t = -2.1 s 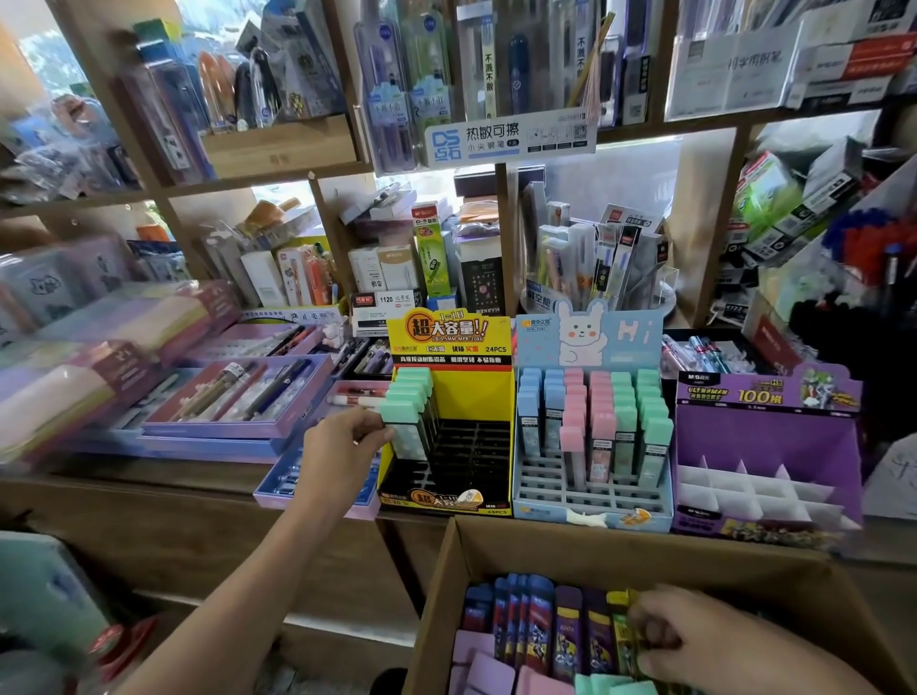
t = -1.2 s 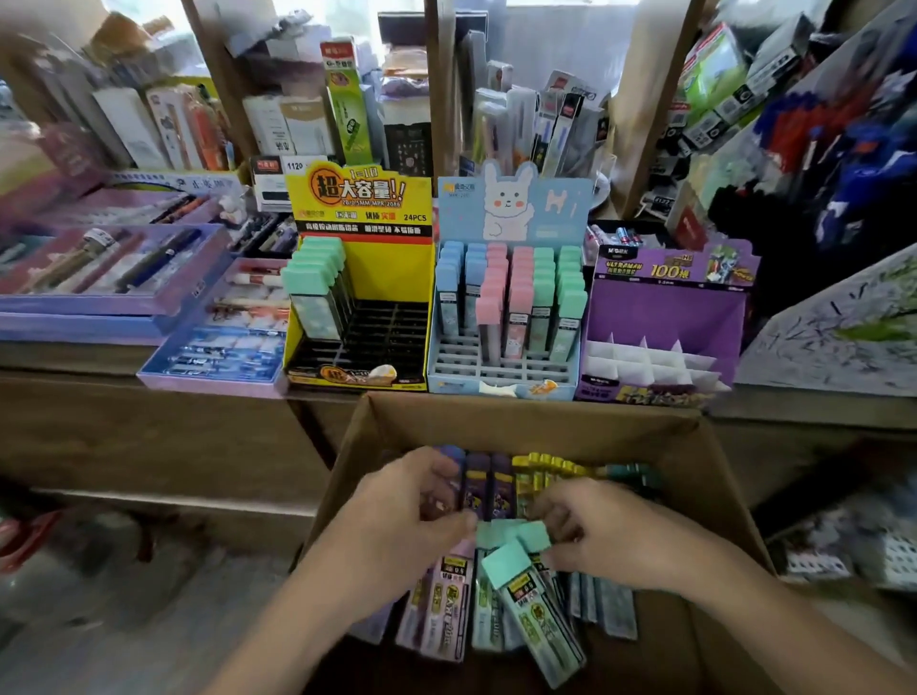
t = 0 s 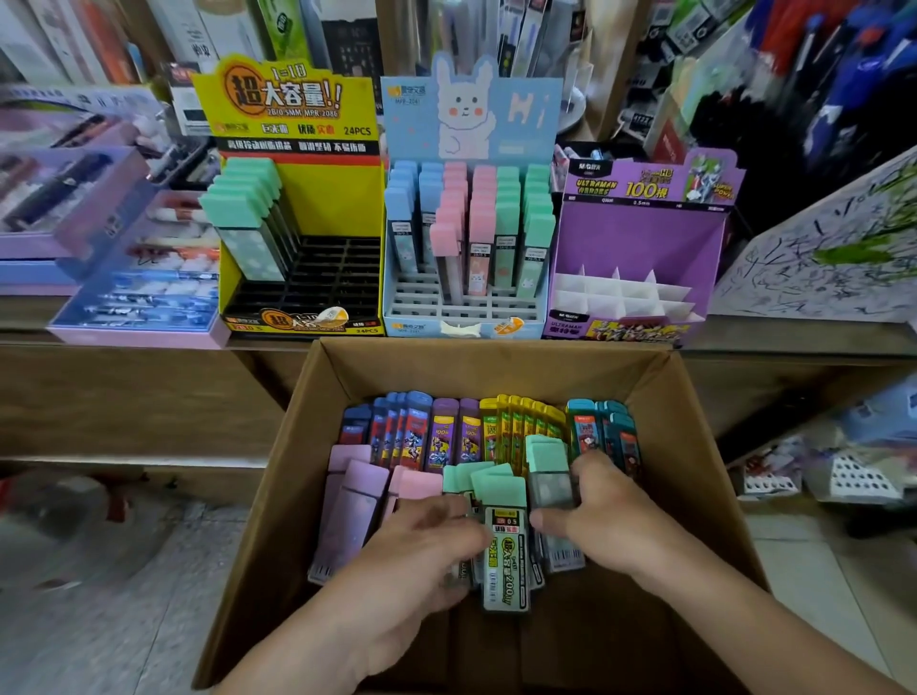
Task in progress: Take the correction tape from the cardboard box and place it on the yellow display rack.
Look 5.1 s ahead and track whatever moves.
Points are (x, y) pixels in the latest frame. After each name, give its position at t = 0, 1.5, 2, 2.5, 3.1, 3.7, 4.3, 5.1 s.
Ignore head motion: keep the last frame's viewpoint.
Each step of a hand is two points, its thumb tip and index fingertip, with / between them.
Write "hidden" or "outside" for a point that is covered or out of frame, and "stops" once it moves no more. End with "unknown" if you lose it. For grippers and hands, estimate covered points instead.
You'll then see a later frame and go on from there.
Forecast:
mint-capped dotted case: (553, 502) (524, 507) (424, 427) (374, 376) (275, 260) (217, 234) (222, 247) (208, 242)
mint-capped dotted case: hidden (487, 492) (379, 422) (301, 389) (208, 382) (211, 384) (217, 381) (231, 372)
mint-capped dotted case: hidden hidden hidden (268, 392) (162, 384) (168, 387) (172, 384) (170, 376)
mint-capped labelled case: hidden hidden (356, 429) (249, 400) (144, 404) (153, 404) (156, 401) (146, 398)
mint-capped labelled case: (504, 545) hidden hidden (253, 401) (149, 410) (162, 411) (161, 406) (148, 402)
left hand: (495, 539)/(492, 511) (490, 512)/(481, 490) (400, 424)/(421, 411) (294, 398)/(309, 376) (194, 380)/(197, 366) (200, 384)/(213, 368) (200, 385)/(221, 369) (175, 381)/(198, 365)
right hand: (531, 516)/(555, 475) (496, 508)/(481, 495) (398, 412)/(375, 396) (349, 368)/(339, 337) (278, 206)/(288, 227) (238, 199)/(234, 187) (240, 222)/(239, 220) (233, 318)/(242, 314)

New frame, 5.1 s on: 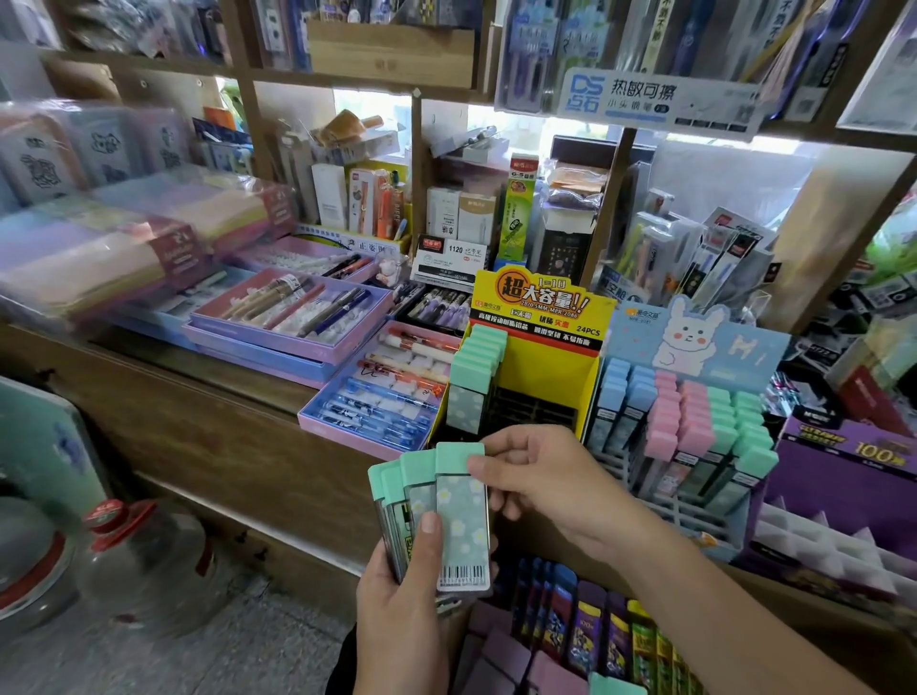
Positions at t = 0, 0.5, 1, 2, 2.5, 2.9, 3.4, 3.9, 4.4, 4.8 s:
mint-capped dotted case: (461, 516) (483, 389) (464, 402) (460, 405) (460, 405) hidden hidden hidden hidden hidden
mint-capped dotted case: (423, 509) (431, 525) (431, 525) (440, 522) (452, 512) (480, 404) (462, 405) (456, 414) stops
mint-capped labelled case: (401, 523) (398, 529) (397, 530) (404, 531) (415, 528) (425, 538) (424, 539) (425, 540) (442, 537) (460, 538)
mint-capped labelled case: (384, 519) (381, 527) (377, 528) (382, 526) (390, 527) (386, 523) (382, 524) (382, 527) (398, 529) (415, 528)
left hand: (434, 518)/(439, 502) (422, 514)/(439, 511) (419, 514)/(437, 510) (434, 522)/(448, 513) (428, 516)/(453, 511) (409, 513)/(447, 515) (410, 517)/(442, 518) (412, 515)/(441, 515) (435, 525)/(451, 516) (457, 527)/(463, 513)
right hand: (469, 465)/(470, 460) (507, 366)/(517, 363) (482, 385)/(483, 378) (478, 412)/(478, 427) (458, 456)/(457, 463) (510, 379)/(510, 381) (482, 392)/(482, 393) (468, 402)/(479, 403) (479, 417)/(480, 428) (462, 468)/(458, 465)

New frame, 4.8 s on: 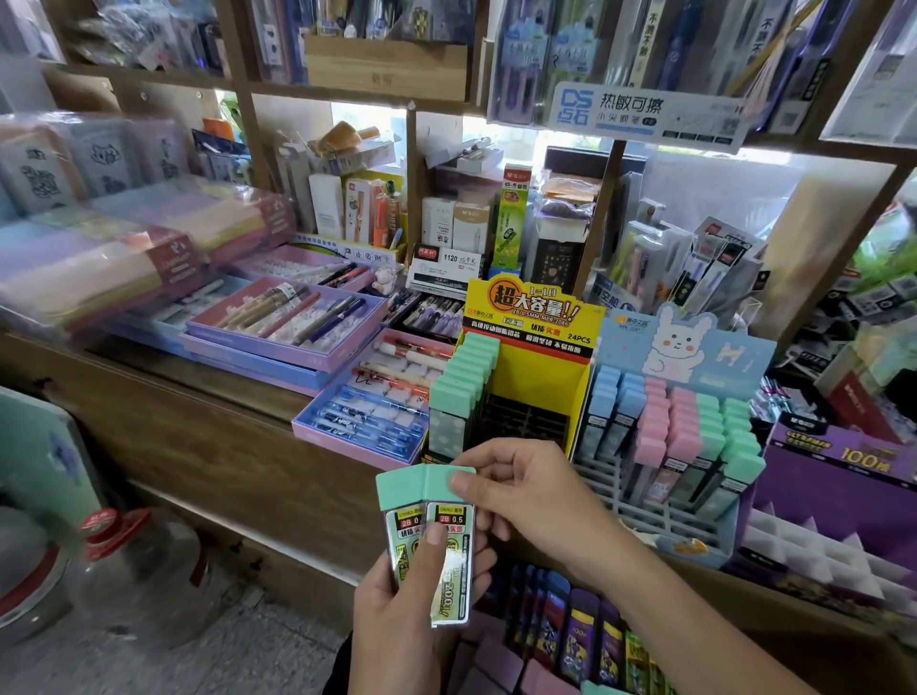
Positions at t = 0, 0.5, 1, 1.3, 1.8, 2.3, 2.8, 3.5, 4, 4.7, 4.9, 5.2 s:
mint-capped labelled case: (451, 545) (526, 400) (516, 372) (516, 380) (515, 379) (517, 379) (517, 379) (517, 379) (517, 379) hidden hidden hidden
mint-capped labelled case: (405, 535) (420, 540) (426, 544) (428, 543) (433, 546) (441, 544) (457, 521) (532, 348) (519, 358) (521, 379) stops
left hand: (447, 534)/(453, 520) (430, 531)/(466, 536) (428, 528)/(446, 529) (428, 528)/(449, 528) (438, 536)/(454, 529) (449, 535)/(464, 530) (465, 510)/(477, 496) (543, 341)/(554, 322) (523, 348)/(530, 333) (523, 360)/(530, 351) (519, 354)/(529, 343) (518, 351)/(523, 342)
right hand: (452, 475)/(449, 472) (546, 363)/(551, 363) (530, 348)/(526, 349) (523, 353)/(520, 351) (540, 350)/(534, 364) (605, 458)/(596, 450) (649, 606)/(640, 597) (676, 681)/(678, 679) (675, 669)/(674, 662) stops

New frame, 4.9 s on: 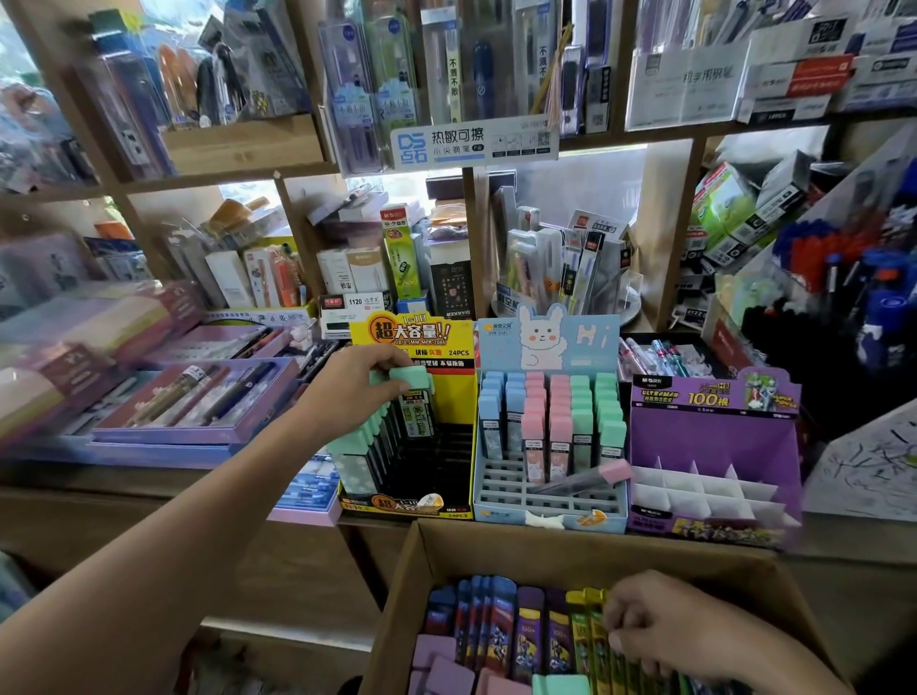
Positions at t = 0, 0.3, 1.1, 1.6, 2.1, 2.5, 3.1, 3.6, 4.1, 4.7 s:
slim pink-capped case: (583, 479) (583, 479) (583, 479) (583, 479) (581, 481) (584, 473) (558, 460) (540, 459) stops
left hand: (406, 381)/(413, 369) (405, 378)/(408, 369) (403, 397)/(400, 396) (405, 420)/(409, 423) (448, 637)/(448, 632) (450, 634)/(447, 618) (451, 631)/(447, 627) (448, 627)/(446, 613) (446, 625)/(451, 621) outside
right hand: (606, 641)/(605, 634) (603, 639)/(604, 633) (601, 639)/(601, 634) (605, 524)/(606, 540) (598, 452)/(638, 495) (599, 444)/(615, 472) (572, 430)/(556, 417) (543, 432)/(527, 414) (549, 437)/(532, 418) outside

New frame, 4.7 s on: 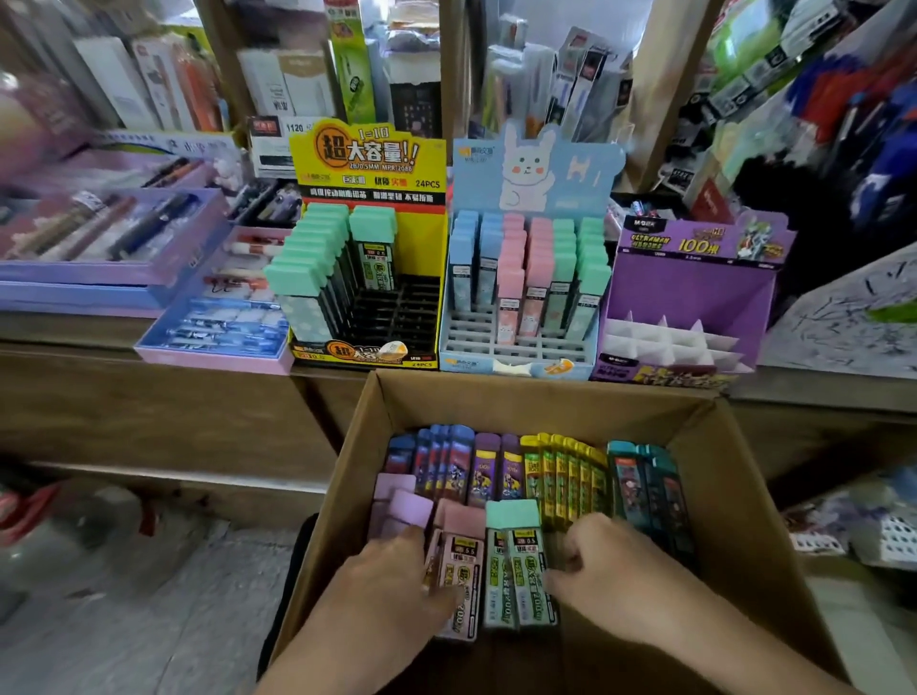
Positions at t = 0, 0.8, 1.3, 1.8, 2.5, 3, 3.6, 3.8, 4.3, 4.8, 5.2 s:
mint-capped labelled case: (530, 563) (498, 566) (498, 571) (491, 582) (488, 527) (445, 461) (409, 395) (408, 297) (358, 235) (355, 251) (358, 257)
mint-capped labelled case: (497, 566) hidden hidden hidden hidden (425, 464) (369, 400) (346, 411) (340, 412) stops
pink-capped labelled case: (460, 570) (452, 567) (455, 562) (464, 577) (443, 532) (405, 468) (333, 404) (306, 405) (299, 408) (294, 406) (292, 406)
pink-capped labelled case: (434, 552) hidden hidden (438, 536) (422, 515) hidden hidden hidden (279, 380) (272, 381) (268, 381)
left hand: (470, 577)/(454, 533) (470, 573)/(459, 562) (461, 562)/(460, 557) (460, 560)/(456, 544) (469, 535)/(479, 504) (443, 478)/(454, 448) (370, 410)/(388, 390) (339, 400)/(362, 389) (337, 401)/(360, 391) (327, 403)/(355, 387) (328, 406)/(354, 387)
right hand: (536, 569)/(549, 561) (489, 572)/(499, 557) (490, 585)/(487, 560) (482, 621)/(467, 575) (484, 556)/(486, 493) (441, 483)/(443, 437) (441, 333)/(446, 332) (443, 251)/(445, 245) (384, 205)/(376, 201) (384, 222)/(371, 214) (388, 227)/(373, 219)

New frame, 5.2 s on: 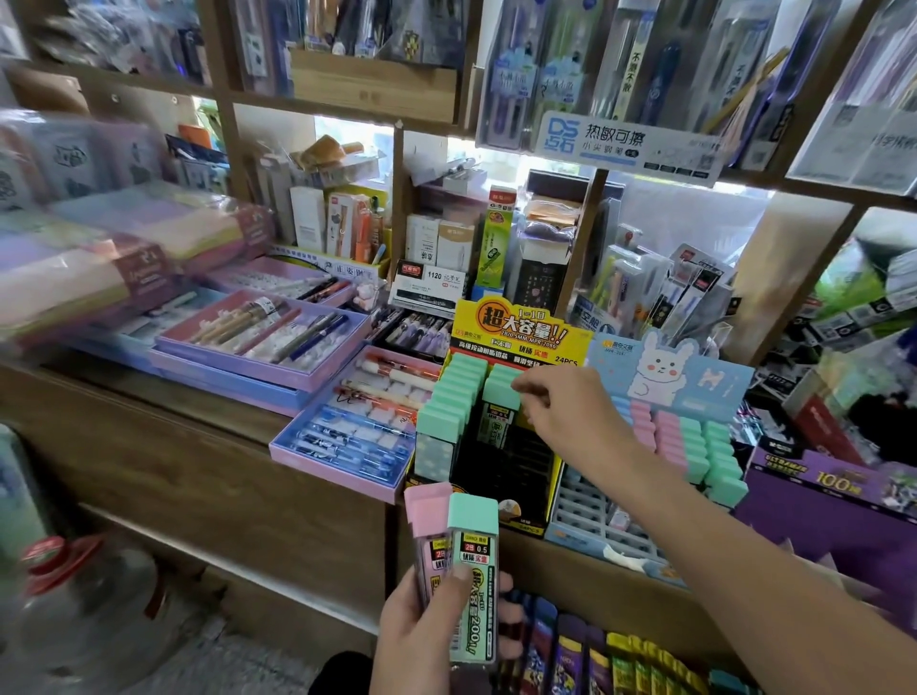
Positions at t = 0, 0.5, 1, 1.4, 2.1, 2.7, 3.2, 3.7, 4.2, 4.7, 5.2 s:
mint-capped labelled case: (473, 577) (478, 567) (488, 559) (521, 444) (500, 421) (489, 428) (491, 430) (494, 416) (492, 423) stops
pink-capped labelled case: (433, 562) (432, 560) (443, 567) (447, 580) (449, 579) (448, 580) (451, 581) (451, 579) (453, 578) (466, 574) (499, 502)
pink-capped labelled case: (413, 527) (408, 521) (416, 526) (413, 535) (412, 541) (409, 541) (410, 543) (409, 544) (411, 545) (427, 553) (445, 563)
left hand: (476, 575)/(489, 552) (480, 569)/(491, 554) (458, 554)/(501, 561) (446, 554)/(492, 558) (449, 557)/(488, 556) (455, 562)/(488, 553) (458, 571)/(485, 553) (460, 570)/(486, 552) (465, 571)/(487, 551) (473, 566)/(488, 552) (457, 561)/(492, 552)
right hand: (527, 392)/(512, 380) (501, 444)/(493, 446) (505, 498)/(500, 487) (546, 409)/(547, 399) (516, 403)/(510, 392) (511, 403)/(502, 396) (509, 413)/(504, 402) (514, 396)/(507, 387) (513, 400)/(503, 390) (479, 495)/(473, 499) (531, 449)/(530, 445)

